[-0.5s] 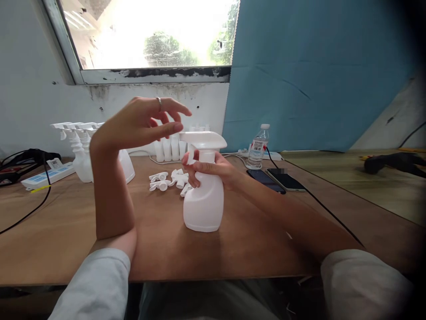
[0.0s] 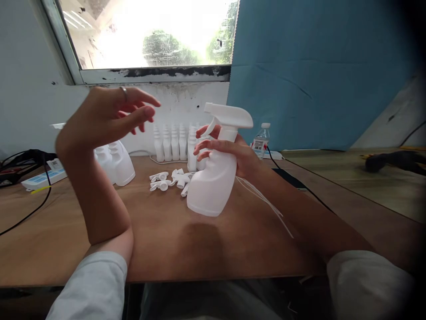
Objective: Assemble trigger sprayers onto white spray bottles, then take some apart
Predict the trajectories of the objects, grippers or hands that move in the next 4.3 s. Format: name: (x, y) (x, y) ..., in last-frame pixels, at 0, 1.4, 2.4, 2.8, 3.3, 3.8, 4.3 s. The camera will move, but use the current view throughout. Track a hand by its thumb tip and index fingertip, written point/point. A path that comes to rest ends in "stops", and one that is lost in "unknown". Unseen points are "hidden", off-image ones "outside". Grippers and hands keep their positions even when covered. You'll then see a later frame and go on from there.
white spray bottle with trigger: (213, 178) (130, 166) (134, 164) (134, 164) (129, 161) (125, 161) (120, 162)
row of white spray bottles: (106, 162) (106, 162) (106, 162) (106, 162) (99, 158) (97, 158) (93, 158)
left hand: (156, 114)/(159, 110) (126, 130)/(117, 128) (114, 117)/(94, 106) (169, 150)/(170, 149) (152, 158)/(155, 158) (148, 159)/(151, 162) (145, 160)/(149, 163)
right hand: (211, 143)/(204, 136) (281, 90)/(280, 94) (293, 86)/(291, 105) (317, 78)/(314, 101) (299, 85)/(300, 111) (301, 84)/(304, 111) (298, 84)/(309, 118)

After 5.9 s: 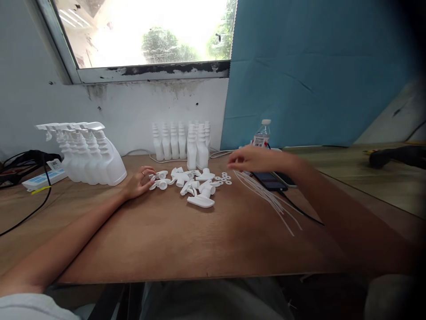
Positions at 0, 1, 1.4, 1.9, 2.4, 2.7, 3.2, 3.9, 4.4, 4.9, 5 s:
white trigger sprayer head: (159, 185) (182, 209) (201, 213) (201, 216) (201, 217) (201, 218) (198, 218) (198, 214) (199, 216) stops
left hand: (155, 182)/(156, 176) (177, 206)/(182, 202) (194, 212)/(198, 204) (194, 214)/(195, 208) (194, 223)/(198, 210) (195, 222)/(199, 217) (196, 224)/(200, 215) (197, 221)/(195, 208) (196, 223)/(195, 209) (198, 224)/(200, 211) (197, 224)/(200, 212)
right hand: (230, 168)/(232, 172) (226, 185)/(224, 178) (210, 196)/(210, 183) (203, 215)/(199, 202) (203, 216)/(201, 205) (204, 217)/(203, 215) (206, 218)/(203, 217) (204, 217)/(198, 211) (203, 220)/(197, 219) (254, 186)/(256, 190) (254, 190)/(258, 193)

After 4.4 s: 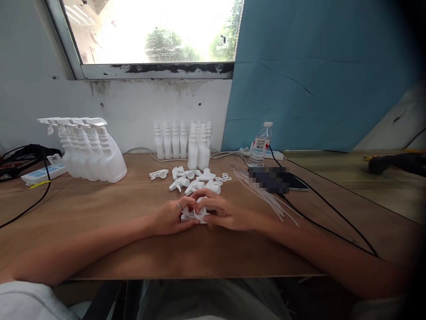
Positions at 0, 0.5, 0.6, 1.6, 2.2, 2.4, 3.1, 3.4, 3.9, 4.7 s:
white trigger sprayer head: (199, 215) (201, 215) (201, 215) (201, 215) (201, 215) (202, 215) (202, 215) (200, 219) (251, 90) (296, 60)
white plastic bottle: (193, 150) (193, 150) (193, 150) (193, 150) (193, 150) (193, 150) (193, 150) (193, 150) (193, 150) (182, 139)
thin white dip tube: hidden hidden hidden (240, 155) (223, 156) (215, 152) (213, 154) (208, 154) (215, 138) (233, 101)
left hand: (196, 222)/(195, 208) (198, 223)/(201, 210) (198, 223)/(200, 211) (198, 223)/(204, 205) (198, 224)/(203, 203) (198, 224)/(203, 204) (198, 220)/(202, 199) (199, 223)/(193, 206) (198, 133)/(187, 127) (194, 128)/(195, 121)
right hand: (204, 219)/(197, 218) (254, 187)/(256, 191) (254, 191)/(258, 194) (216, 188)/(217, 189) (204, 201)/(206, 206) (204, 200)/(205, 206) (204, 201)/(203, 204) (209, 220)/(198, 220) (239, 103)/(257, 89) (273, 75)/(287, 68)

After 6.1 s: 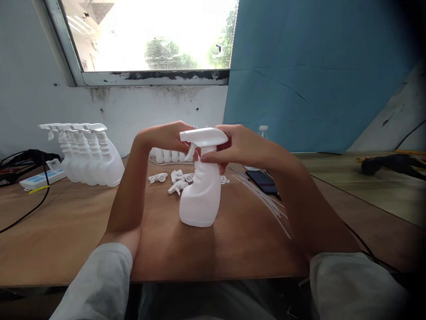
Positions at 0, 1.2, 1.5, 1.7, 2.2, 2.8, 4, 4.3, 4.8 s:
white trigger sprayer head: (205, 138) (203, 141) (204, 142) (204, 142) (207, 143) (207, 142) (204, 142) (148, 123) (115, 128)
white plastic bottle: (200, 196) (199, 199) (200, 199) (200, 199) (201, 200) (204, 199) (202, 201) (160, 179) (125, 164)
left hand: (197, 159)/(199, 154) (207, 145)/(195, 140) (208, 146)/(194, 140) (207, 147)/(193, 139) (208, 147)/(197, 141) (150, 206)/(164, 177) (195, 147)/(199, 143) (146, 127)/(149, 119) (120, 134)/(114, 127)
right hand: (203, 161)/(206, 153) (209, 151)/(194, 160) (209, 150)/(197, 162) (203, 158)/(196, 166) (203, 158)/(198, 167) (194, 167)/(194, 173) (192, 175)/(187, 174) (224, 132)/(211, 113) (287, 91)/(279, 80)

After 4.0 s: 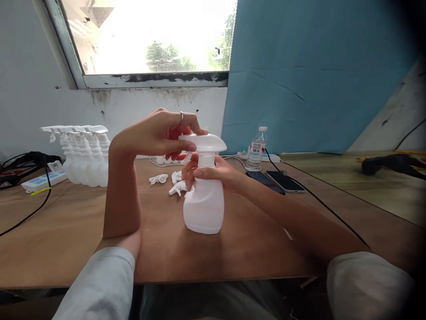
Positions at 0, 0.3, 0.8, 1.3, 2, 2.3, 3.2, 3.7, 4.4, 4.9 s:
white trigger sprayer head: (205, 143) (150, 124) (117, 130) stops
white plastic bottle: (204, 202) (162, 180) (126, 166) (126, 166) (130, 167) stops
white trigger sprayer head: (159, 180) (159, 180) (159, 180) (159, 180) (159, 180) (168, 178) (203, 215) stops
left hand: (196, 148)/(200, 144) (148, 129)/(151, 121) (121, 135)/(116, 129) (125, 134)/(110, 129) (169, 182)/(171, 170) (166, 183)/(166, 177) (202, 222)/(202, 213) (200, 223)/(201, 204) (200, 220)/(202, 215) (200, 222)/(198, 206)
right hand: (194, 176)/(188, 175) (225, 133)/(212, 114) (287, 93)/(279, 82) (283, 97)/(276, 87) (235, 180)/(225, 178) (232, 183)/(222, 181) (209, 210)/(203, 211) (211, 218)/(202, 215) (209, 215)/(204, 217) (209, 217)/(204, 219)

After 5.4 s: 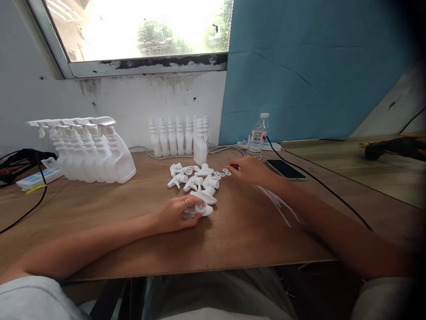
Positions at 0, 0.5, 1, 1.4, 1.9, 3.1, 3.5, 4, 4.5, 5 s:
white trigger sprayer head: (201, 210) (202, 209) (202, 210) (202, 209) (201, 209) (201, 208) (200, 205) (202, 162) (284, 33) (303, 20)
thin white dip tube: hidden hidden (246, 142) (238, 147) (234, 152) (201, 164) (190, 147) (249, 86) (232, 105) (229, 98)
white plastic bottle: (200, 147) (200, 147) (200, 147) (200, 147) (200, 147) (200, 147) (200, 147) (200, 148) (200, 148) (188, 131)
left hand: (199, 216)/(204, 207) (198, 215)/(202, 206) (199, 215)/(202, 205) (200, 216)/(201, 200) (200, 216)/(200, 200) (199, 213)/(200, 202) (201, 210)/(199, 191) (198, 132)/(205, 132) (204, 136)/(194, 132) (193, 130)/(194, 116)
right hand: (231, 169)/(235, 174) (255, 185)/(261, 185) (237, 153)/(240, 155) (225, 168)/(224, 170) (220, 175)/(219, 178) (201, 198)/(208, 204) (206, 196)/(203, 193) (215, 159)/(208, 159) (263, 64)/(275, 52) (276, 58)/(284, 50)

